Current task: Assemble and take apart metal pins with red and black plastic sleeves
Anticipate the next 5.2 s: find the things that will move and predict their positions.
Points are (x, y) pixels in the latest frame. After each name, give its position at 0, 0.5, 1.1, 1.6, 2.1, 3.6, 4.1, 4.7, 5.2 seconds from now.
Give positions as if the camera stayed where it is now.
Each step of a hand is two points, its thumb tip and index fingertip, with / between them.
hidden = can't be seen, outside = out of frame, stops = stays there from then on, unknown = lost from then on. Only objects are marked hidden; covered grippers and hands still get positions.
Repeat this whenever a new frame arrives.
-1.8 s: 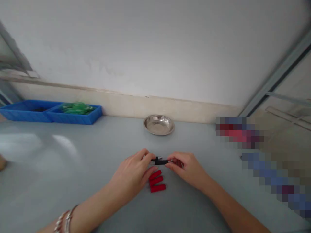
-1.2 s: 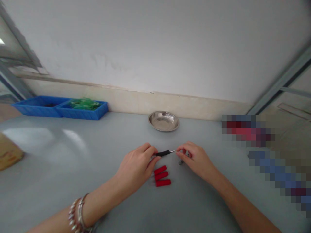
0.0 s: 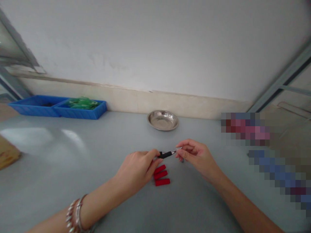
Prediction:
black plastic sleeve: (165, 155) (159, 157) (164, 154) (167, 158) (167, 157) (167, 154) (167, 155) (167, 155) (168, 158)
pointed metal pin: (174, 152) (167, 157) (174, 153) (175, 157) (175, 156) (177, 153) (176, 154) (177, 153) (177, 156)
left hand: (160, 159)/(158, 158) (152, 160)/(152, 159) (158, 158)/(158, 157) (159, 160)/(159, 160) (156, 161)/(160, 160) (160, 156)/(161, 155) (160, 158)/(162, 157) (159, 158)/(161, 157) (161, 161)/(162, 162)
right hand: (176, 150)/(177, 149) (178, 157)/(175, 156) (174, 156)/(173, 158) (174, 152)/(177, 164) (174, 153)/(178, 162) (175, 153)/(176, 159) (176, 154)/(177, 161) (176, 154)/(176, 156) (174, 157)/(175, 159)

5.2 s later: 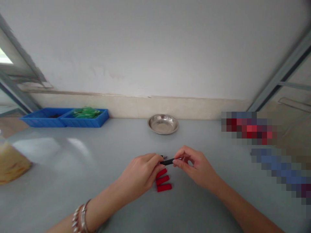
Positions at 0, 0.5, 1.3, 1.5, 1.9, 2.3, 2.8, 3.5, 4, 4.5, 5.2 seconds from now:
black plastic sleeve: (167, 162) (159, 165) stops
black plastic sleeve: (161, 157) (161, 157) (161, 157) (157, 158) (156, 158) (157, 159) (157, 155) (167, 163) (166, 160) stops
pointed metal pin: (166, 157) (166, 157) (166, 157) (165, 157) (165, 157) (165, 157) (166, 152) (177, 161) (177, 157) stops
left hand: (161, 165)/(163, 165) (155, 167)/(154, 169) (153, 157)/(153, 153) (153, 159)/(154, 156) (153, 161)/(154, 158) (151, 160)/(154, 158) (153, 158)/(153, 156) (161, 163)/(164, 161) (160, 160)/(164, 158) (160, 160)/(164, 157) (156, 157)/(163, 151)
right hand: (174, 160)/(175, 162) (173, 159)/(176, 160) (175, 162)/(173, 165) (177, 162)/(172, 163) (176, 162)/(175, 161) (178, 162)/(176, 163) (181, 159)/(178, 160) (175, 155)/(180, 169) (175, 155)/(178, 161) (176, 155)/(179, 160) (176, 157)/(175, 159)

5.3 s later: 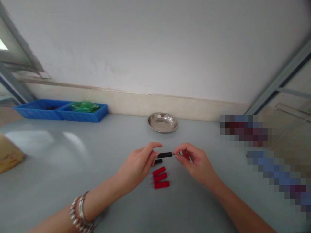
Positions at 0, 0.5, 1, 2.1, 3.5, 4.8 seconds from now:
black plastic sleeve: (165, 155) (155, 153) (156, 156) (159, 156) stops
red plastic sleeve: (162, 184) (162, 184) (162, 184) (162, 184) (162, 189) (164, 165)
pointed metal pin: hidden hidden hidden hidden (185, 158) (174, 163)
left hand: (156, 153)/(162, 147) (150, 154)/(152, 153) (149, 157)/(153, 156) (163, 171)/(163, 173) (160, 195)/(161, 191) (164, 168)/(162, 169)
right hand: (176, 154)/(174, 155) (178, 154)/(174, 153) (178, 159)/(176, 160) (182, 151)/(183, 151) (187, 159)/(185, 160) (172, 168)/(174, 164)

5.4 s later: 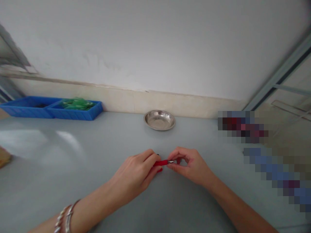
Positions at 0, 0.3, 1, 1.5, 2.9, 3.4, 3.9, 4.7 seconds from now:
red plastic sleeve: (161, 163) (160, 163) (160, 163) (160, 161) (161, 166) (158, 180) (160, 182) (159, 197)
pointed metal pin: (172, 162) (171, 162) (169, 163) (169, 160) (169, 164) (167, 178) (167, 180) (170, 193)
left hand: (160, 166)/(159, 168) (159, 166)/(159, 167) (159, 166)/(160, 166) (159, 165)/(160, 165) (161, 168)/(160, 170) (156, 181)/(156, 181) (160, 178)/(157, 177) (154, 174)/(155, 172)
right hand: (169, 165)/(168, 164) (168, 164)/(166, 163) (167, 161)/(173, 173) (167, 161)/(171, 168) (168, 161)/(171, 166) (177, 157)/(175, 153) (176, 159)/(174, 159) (170, 164)/(169, 165)

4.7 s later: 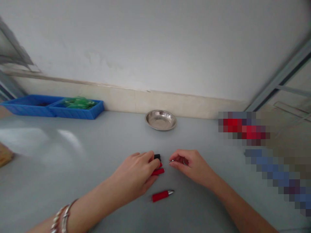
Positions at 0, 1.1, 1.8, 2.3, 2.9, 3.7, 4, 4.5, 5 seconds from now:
red plastic sleeve: (158, 172) (162, 162) stops
left hand: (154, 173)/(156, 171) (161, 163)/(160, 164) (161, 164)/(161, 164) (160, 163)/(159, 164) (161, 163)/(160, 164) (161, 164)/(156, 167) stops
right hand: (171, 164)/(170, 165) (169, 165)/(170, 161) (170, 162)/(169, 160) stops

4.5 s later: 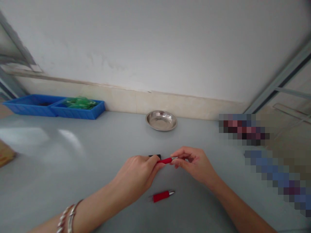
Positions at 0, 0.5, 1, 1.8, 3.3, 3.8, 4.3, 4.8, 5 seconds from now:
red plastic sleeve: (165, 161) (165, 160) (165, 161) (164, 164) (165, 163) (164, 164) (162, 171) (163, 176) (162, 176)
pointed metal pin: (174, 158) (175, 157) (174, 157) (174, 159) (174, 161) (174, 162) (172, 169) (171, 176) (171, 176)
left hand: (161, 163)/(157, 169) (161, 164)/(157, 169) (162, 164)/(157, 168) (164, 167)/(157, 170) (164, 167)/(158, 169) (164, 167)/(157, 169) (161, 175)/(156, 175) (160, 174)/(154, 174) (158, 167)/(153, 171)
right hand: (171, 161)/(170, 160) (172, 161)/(170, 159) (171, 160)/(170, 159) (170, 162)/(171, 165) (172, 156)/(175, 166) (172, 160)/(175, 168) (172, 157)/(174, 162) (179, 155)/(178, 155) (181, 157)/(180, 154)

